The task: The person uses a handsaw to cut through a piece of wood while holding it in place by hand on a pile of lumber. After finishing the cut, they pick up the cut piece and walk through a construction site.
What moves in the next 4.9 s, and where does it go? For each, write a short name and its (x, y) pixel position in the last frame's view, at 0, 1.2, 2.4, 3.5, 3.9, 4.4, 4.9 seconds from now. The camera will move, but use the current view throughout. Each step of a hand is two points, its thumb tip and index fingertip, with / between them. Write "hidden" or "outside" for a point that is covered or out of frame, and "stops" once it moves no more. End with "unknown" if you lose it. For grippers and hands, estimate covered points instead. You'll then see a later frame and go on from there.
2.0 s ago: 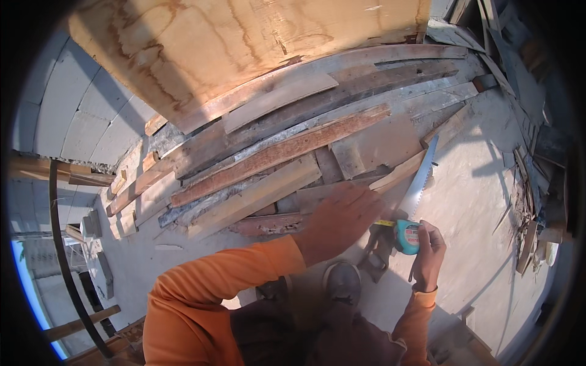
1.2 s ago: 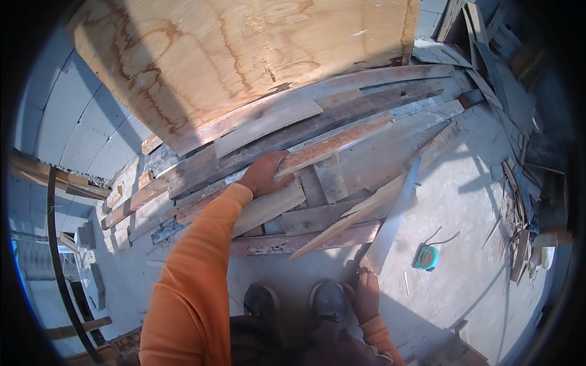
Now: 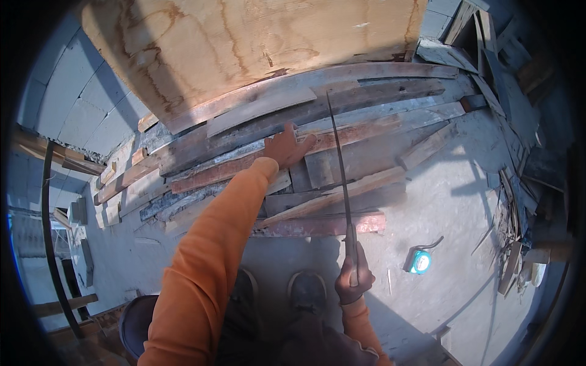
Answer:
handsaw with wooden handle: (346, 192) (322, 181) (328, 183) (348, 203) (336, 198) (317, 175) (308, 163)
left hand: (315, 140)/(293, 130) (319, 134)/(277, 123) (318, 134)/(282, 129) (313, 134)/(285, 128) (305, 120)/(286, 140) (299, 125)/(287, 148) (301, 130)/(290, 151)
right hand: (350, 257)/(360, 243) (346, 259)/(355, 244) (340, 248)/(349, 233) (339, 249)/(353, 229) (343, 254)/(352, 238) (348, 268)/(356, 254) (348, 254)/(357, 240)

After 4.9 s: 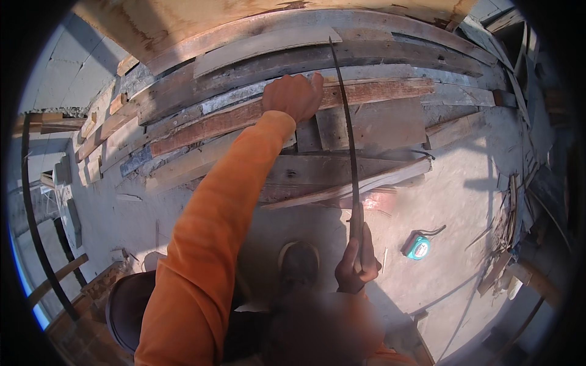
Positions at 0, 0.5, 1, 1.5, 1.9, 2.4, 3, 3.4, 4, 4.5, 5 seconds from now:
handsaw with wooden handle: (353, 160) (352, 146) (352, 141) (350, 144) (349, 129) (349, 145) (353, 162) (353, 170) (352, 126) (351, 113) (347, 115)
left hand: (318, 79)/(300, 101) (338, 97)/(297, 99) (336, 100)/(295, 102) (336, 98)/(296, 102) (336, 102)/(295, 107) (329, 83)/(299, 98) (327, 84)/(301, 104) (327, 85)/(301, 102) (331, 85)/(304, 102) (329, 86)/(303, 101) (325, 90)/(304, 84)
right hand: (354, 238)/(365, 222) (355, 219)/(368, 203) (357, 215)/(369, 198) (355, 223)/(366, 207) (354, 200)/(368, 182) (351, 226)/(366, 210) (351, 237)/(366, 222) (348, 251)/(364, 235) (354, 203)/(366, 187) (356, 197)/(371, 180) (355, 182)/(365, 166)

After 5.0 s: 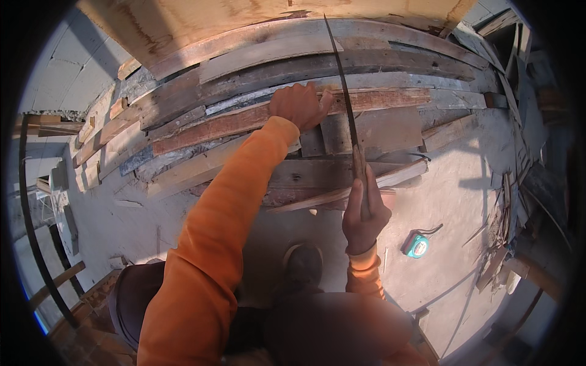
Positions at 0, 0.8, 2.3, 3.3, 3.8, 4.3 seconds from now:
handsaw with wooden handle: (351, 119) (358, 147) (351, 105) (351, 138) (356, 156) (358, 166)
right hand: (359, 182)/(368, 167) (368, 221)/(377, 205) (363, 183)/(371, 167) (362, 213)/(369, 199) (362, 237)/(370, 222) (361, 255)/(369, 238)

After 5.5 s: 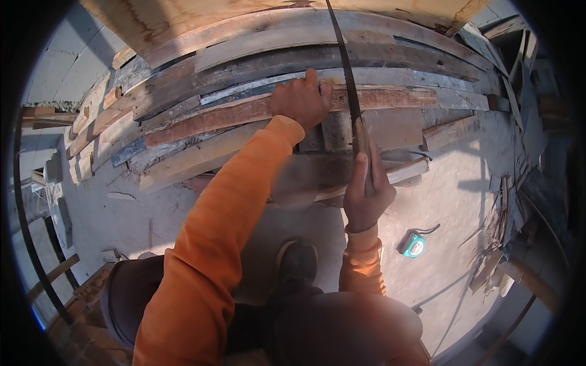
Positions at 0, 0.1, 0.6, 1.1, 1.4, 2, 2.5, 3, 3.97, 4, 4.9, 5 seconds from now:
handsaw with wooden handle: (353, 96) (350, 130) (354, 154) (354, 164) (351, 96) (353, 157) (356, 164) (360, 165) (361, 172) (359, 164) (355, 162) (350, 110)
right hand: (363, 168)/(370, 154) (361, 208)/(368, 191) (361, 239)/(368, 222) (359, 251)/(367, 234) (363, 167)/(370, 152) (360, 243)/(365, 224) (361, 240)/(369, 223) (361, 247)/(371, 230) (361, 249)/(369, 232) (361, 244)/(369, 228) (361, 246)/(367, 230) (359, 178)/(369, 162)

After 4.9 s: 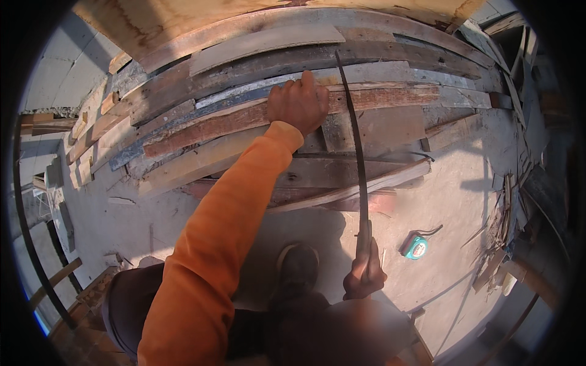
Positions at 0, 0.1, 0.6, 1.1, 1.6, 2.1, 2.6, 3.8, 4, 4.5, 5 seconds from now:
handsaw with wooden handle: (361, 167) (356, 113) (358, 101) (356, 101) (358, 106) (353, 117) (354, 138) (361, 137) (354, 138) (354, 157) (355, 165)
left hand: (318, 87)/(307, 89) (322, 87)/(311, 88) (331, 92)/(308, 86) (327, 94)/(299, 96) (327, 93)/(301, 94) (321, 92)/(294, 96) (320, 89)/(293, 95) (327, 82)/(295, 87) (323, 82)/(292, 87) stops
right hand: (365, 251)/(371, 236) (364, 183)/(374, 167) (362, 167)/(377, 150) (368, 168)/(376, 153) (368, 167)/(377, 153) (363, 177)/(373, 160) (361, 208)/(370, 193) (367, 208)/(376, 194) (362, 211)/(373, 196) (360, 239)/(369, 225) (355, 247)/(367, 234)

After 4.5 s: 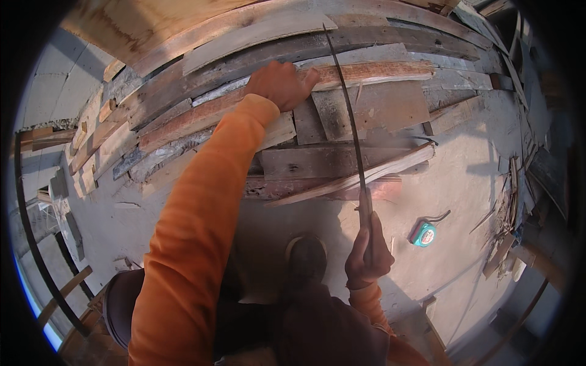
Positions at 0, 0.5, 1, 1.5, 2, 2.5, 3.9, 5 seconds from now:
handsaw with wooden handle: (356, 145) (357, 152) (360, 174) (360, 171) (363, 173) (362, 157) (358, 96) (357, 158)
left hand: (315, 71)/(285, 80) (318, 72)/(288, 80) (318, 71)/(285, 78) (316, 71)/(284, 77) (323, 69)/(288, 75) (319, 74)/(290, 77) (327, 77)/(296, 77) (313, 72)/(285, 79)
right hand: (366, 229)/(374, 214) (362, 237)/(373, 223) (366, 259)/(373, 244) (367, 266)/(373, 251) (367, 265)/(375, 249) (369, 248)/(378, 231) (369, 157)/(377, 140) (368, 243)/(378, 227)

